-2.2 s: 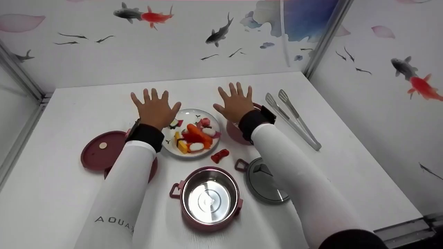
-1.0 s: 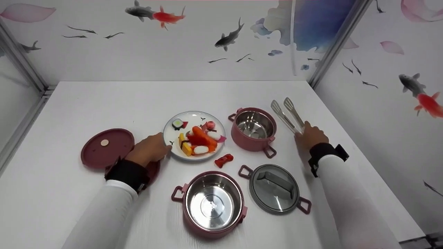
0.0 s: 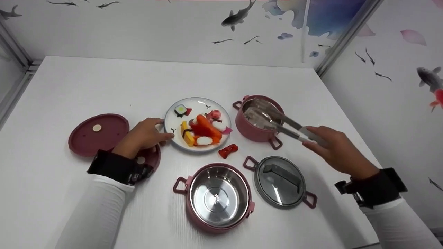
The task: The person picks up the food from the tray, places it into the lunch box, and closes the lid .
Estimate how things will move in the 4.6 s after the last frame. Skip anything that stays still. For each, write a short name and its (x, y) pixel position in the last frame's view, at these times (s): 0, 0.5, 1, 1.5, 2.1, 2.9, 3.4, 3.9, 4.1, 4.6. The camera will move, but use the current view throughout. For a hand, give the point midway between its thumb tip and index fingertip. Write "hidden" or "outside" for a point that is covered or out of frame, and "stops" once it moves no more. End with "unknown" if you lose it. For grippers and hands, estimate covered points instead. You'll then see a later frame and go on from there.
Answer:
metal tongs: (285, 124) (262, 149) (263, 149) (270, 147) (292, 124) (266, 124) (247, 134) (245, 134) (245, 132) (249, 133)
small red toy food piece: (228, 150) (228, 150) (225, 151) (228, 142) (257, 104) (253, 113) (250, 118) stops
right hand: (306, 138) (287, 155) (286, 157) (294, 156) (314, 136) (289, 136) (265, 143) (256, 145) (256, 146) (259, 144)

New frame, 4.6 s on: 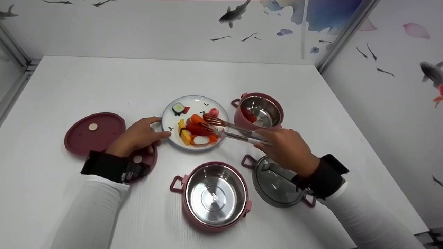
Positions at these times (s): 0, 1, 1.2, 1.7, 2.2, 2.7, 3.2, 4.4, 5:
metal tongs: (239, 132) (287, 115) (296, 117) (292, 123) (283, 120) (246, 138) (238, 144) (259, 126) (292, 121)
orange toy carrot: (201, 122) (250, 90) (260, 93) (259, 111) (257, 118) stops
orange salmon nigiri toy: (201, 140) (201, 140) (201, 140) (201, 140) (201, 140) (201, 140) (201, 140) (220, 109) (258, 99)
right hand: (257, 142) (306, 132) (313, 132) (311, 136) (302, 135) (268, 148) (259, 153) (282, 142) (312, 136)

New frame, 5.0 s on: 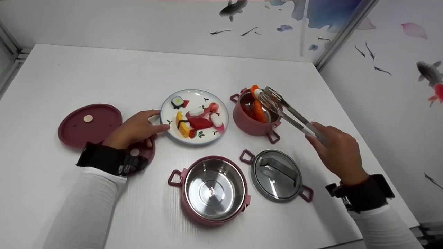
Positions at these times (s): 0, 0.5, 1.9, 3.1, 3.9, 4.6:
metal tongs: (292, 116) (282, 117) (247, 130) (298, 115) (247, 117) (238, 115)
orange salmon nigiri toy: (258, 93) (255, 118) stops
purple nigiri toy: (217, 121) (217, 121) (217, 121) (265, 109) stops
right hand: (311, 132) (302, 135) (265, 141) (311, 129) (263, 129) (254, 125)

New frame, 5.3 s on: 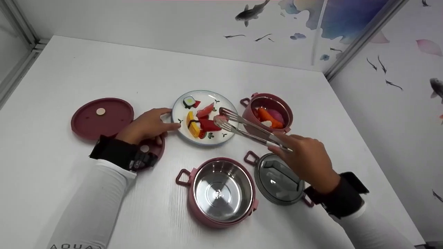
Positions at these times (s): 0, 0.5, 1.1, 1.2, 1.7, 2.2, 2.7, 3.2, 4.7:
metal tongs: (254, 131) (255, 174) (252, 164) (250, 159) (248, 136) (245, 129) (242, 131) (248, 132) (254, 159)
small round pink toy food: (221, 120) (217, 160) (230, 180) stops
dark red tuna nigiri toy: (209, 125) (209, 125) (209, 125) (209, 125) (209, 125) (209, 125) (212, 122) (216, 121) (209, 187)
right hand: (273, 143) (282, 186) (278, 175) (276, 172) (269, 148) (262, 139) (258, 140) (270, 145) (280, 170)

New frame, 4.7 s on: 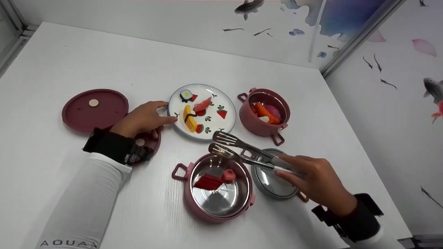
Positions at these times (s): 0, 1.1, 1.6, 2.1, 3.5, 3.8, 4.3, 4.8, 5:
metal tongs: (253, 155) (223, 129) (225, 129) (246, 142) (252, 130) (240, 115) (234, 108) (228, 108) (228, 109)
yellow egg nigiri toy: (190, 118) (189, 117) (188, 118) (205, 125) (220, 177) stops
right hand: (278, 166) (245, 143) (247, 144) (274, 159) (276, 144) (259, 124) (254, 116) (247, 116) (246, 118)

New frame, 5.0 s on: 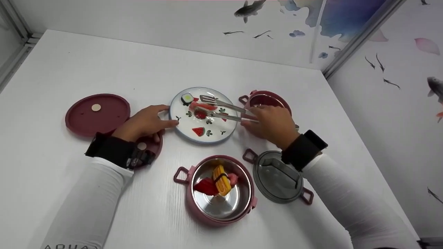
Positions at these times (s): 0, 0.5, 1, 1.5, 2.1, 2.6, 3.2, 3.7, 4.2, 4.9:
metal tongs: (228, 111) (235, 116) (255, 165) (261, 184) (258, 176) (233, 130) (216, 108) (214, 108) (226, 122) (261, 181)
pink nigiri toy: (203, 107) (202, 106) (212, 159) (221, 180) (221, 205) stops
cucumber maki roll toy: (187, 98) (187, 98) (187, 98) (187, 98) (187, 98) (187, 98) (187, 98) (187, 100) (191, 111) (220, 170)
right hand: (247, 120) (254, 130) (283, 172) (291, 190) (286, 182) (253, 141) (236, 121) (233, 120) (250, 139) (289, 190)

